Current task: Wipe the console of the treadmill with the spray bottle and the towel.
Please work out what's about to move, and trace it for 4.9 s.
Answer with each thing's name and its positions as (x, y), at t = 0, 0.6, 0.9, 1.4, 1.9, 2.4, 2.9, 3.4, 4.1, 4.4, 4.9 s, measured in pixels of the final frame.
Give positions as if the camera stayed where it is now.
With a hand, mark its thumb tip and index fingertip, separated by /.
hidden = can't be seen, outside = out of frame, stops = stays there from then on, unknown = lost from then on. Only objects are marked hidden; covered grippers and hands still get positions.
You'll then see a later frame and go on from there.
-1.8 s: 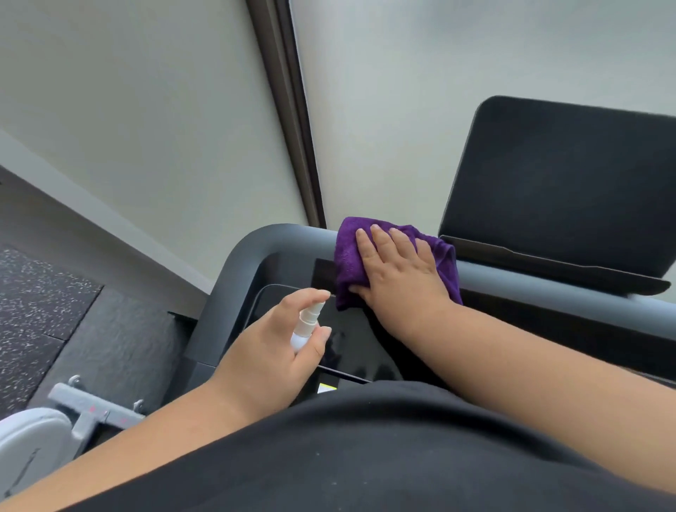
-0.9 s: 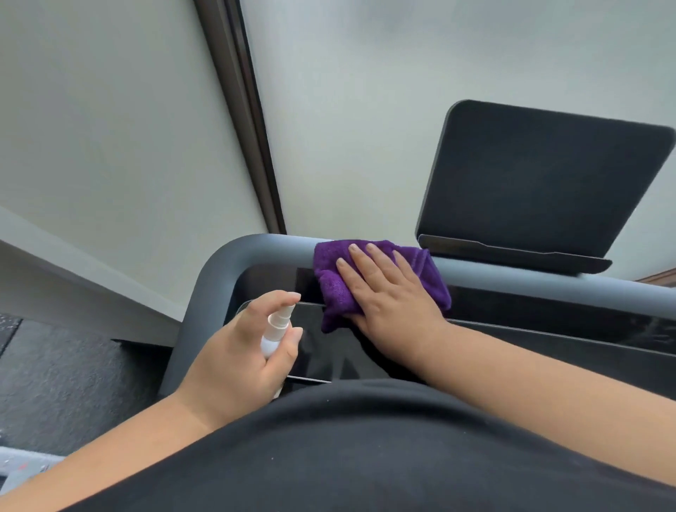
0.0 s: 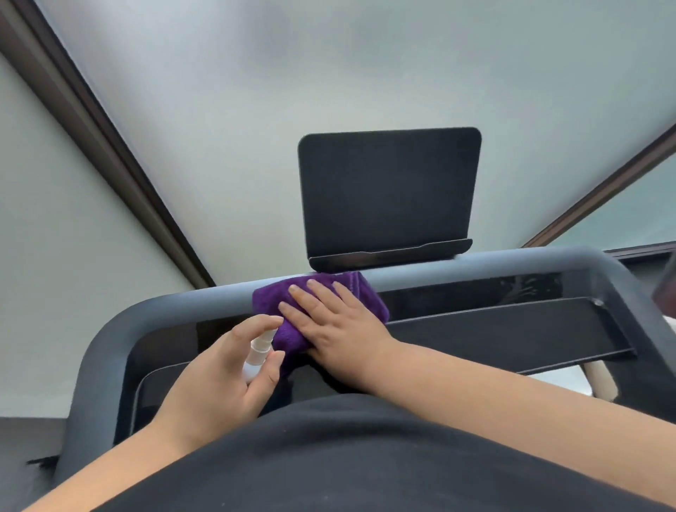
purple towel: (317, 306) (493, 279) (483, 289) (556, 273) (597, 275) outside (636, 308) (635, 307) (585, 265) (611, 282) (587, 256)
small white and blue spray bottle: (251, 365) (398, 323) (453, 304) (515, 312) (541, 307) (641, 317) (606, 315) (613, 321) (582, 315) (582, 306) (572, 317)
left hand: (280, 360)/(284, 316) (413, 328)/(433, 295) (466, 306)/(477, 274) (524, 315)/(531, 279) (545, 314)/(569, 282) (657, 324)/(674, 296) (618, 322)/(630, 290) (624, 330)/(641, 298) (597, 321)/(603, 289) (588, 316)/(616, 287) (583, 323)/(596, 289)
right hand: (306, 346)/(299, 311) (479, 293)/(484, 257) (458, 320)/(461, 283) (538, 288)/(536, 251) (610, 278)/(594, 247) outside (618, 320)/(645, 284) (622, 321)/(642, 283) (576, 273)/(578, 231) (595, 306)/(610, 265) (588, 259)/(571, 233)

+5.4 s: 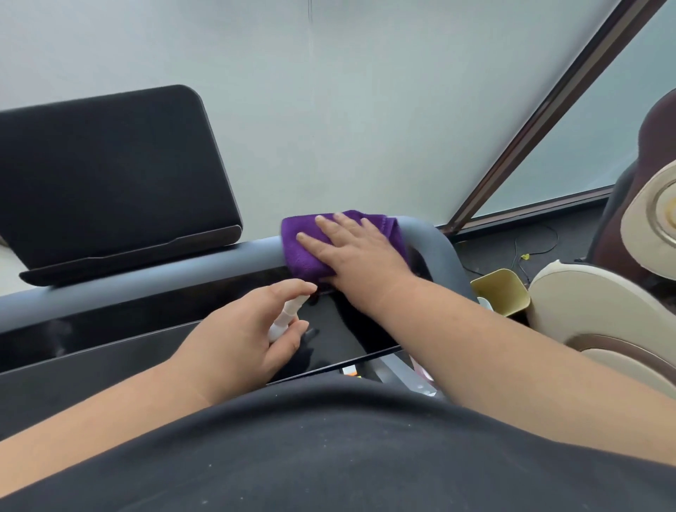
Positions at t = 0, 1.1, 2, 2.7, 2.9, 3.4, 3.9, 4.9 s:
purple towel: (338, 245) (340, 311) (357, 364) (520, 407) (491, 358) (409, 243) (379, 236) (385, 230)
small white and blue spray bottle: (278, 328) (304, 240) hidden (447, 331) (417, 312) (337, 306) (303, 308) (287, 306)
left hand: (303, 328)/(310, 284) (313, 234)/(323, 207) (431, 254)/(448, 237) (463, 333)/(479, 307) (438, 319)/(450, 287) (362, 305)/(370, 271) (330, 307)/(337, 273) (319, 309)/(332, 267)
right hand: (319, 270)/(300, 226) (351, 336)/(334, 291) (366, 395)/(354, 344) (513, 426)/(532, 367) (475, 359)/(501, 316) (393, 240)/(406, 198) (368, 247)/(358, 209) (370, 211)/(364, 215)

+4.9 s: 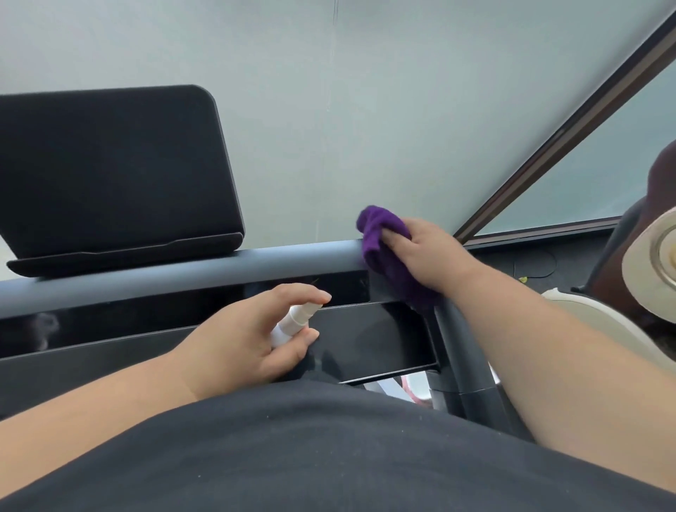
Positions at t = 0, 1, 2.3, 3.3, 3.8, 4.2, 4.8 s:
purple towel: (391, 251) (390, 258) (444, 323) (472, 406) (428, 273) (400, 318) outside
small white and blue spray bottle: (284, 331) (330, 340) (384, 374) (400, 382) (352, 400) (281, 376) outside
left hand: (317, 336)/(335, 295) (361, 340)/(376, 301) (409, 383)/(433, 356) (419, 394)/(445, 367) (377, 410)/(406, 379) (312, 389)/(342, 343) outside
right hand: (377, 231)/(370, 233) (369, 264)/(371, 225) (438, 311)/(464, 274) (470, 395)/(498, 356) (417, 281)/(449, 246) (401, 325)/(413, 283) outside

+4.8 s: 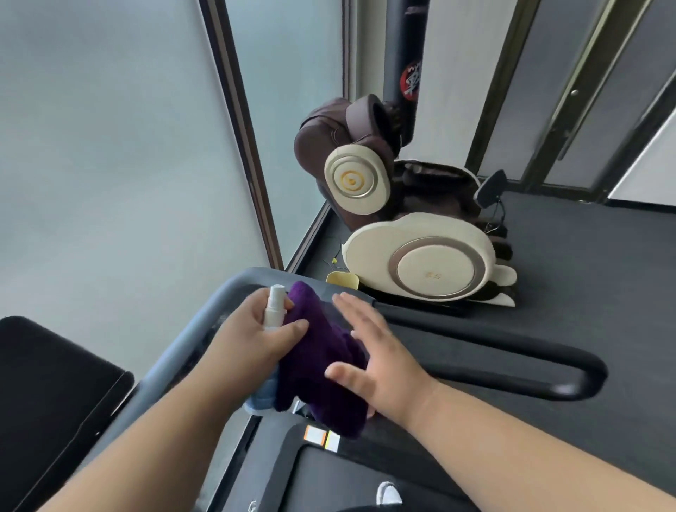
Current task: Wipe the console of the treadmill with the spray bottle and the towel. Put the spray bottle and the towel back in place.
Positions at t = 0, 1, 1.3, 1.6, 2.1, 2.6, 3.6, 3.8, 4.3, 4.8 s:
purple towel: (322, 361) outside outside outside outside outside (503, 218) (479, 226) (395, 253) (361, 286)
small white and blue spray bottle: (267, 354) outside outside outside outside outside (500, 239) (481, 247) (396, 276) (336, 327)
left hand: (308, 321)/(296, 310) outside outside outside outside outside (499, 224)/(488, 216) (477, 231)/(467, 225) (386, 260)/(381, 257) (333, 316)/(332, 314)
right hand: (321, 367)/(331, 295) outside outside outside outside outside (503, 216)/(488, 207) (477, 226)/(464, 217) (392, 253)/(382, 244) (357, 287)/(346, 283)

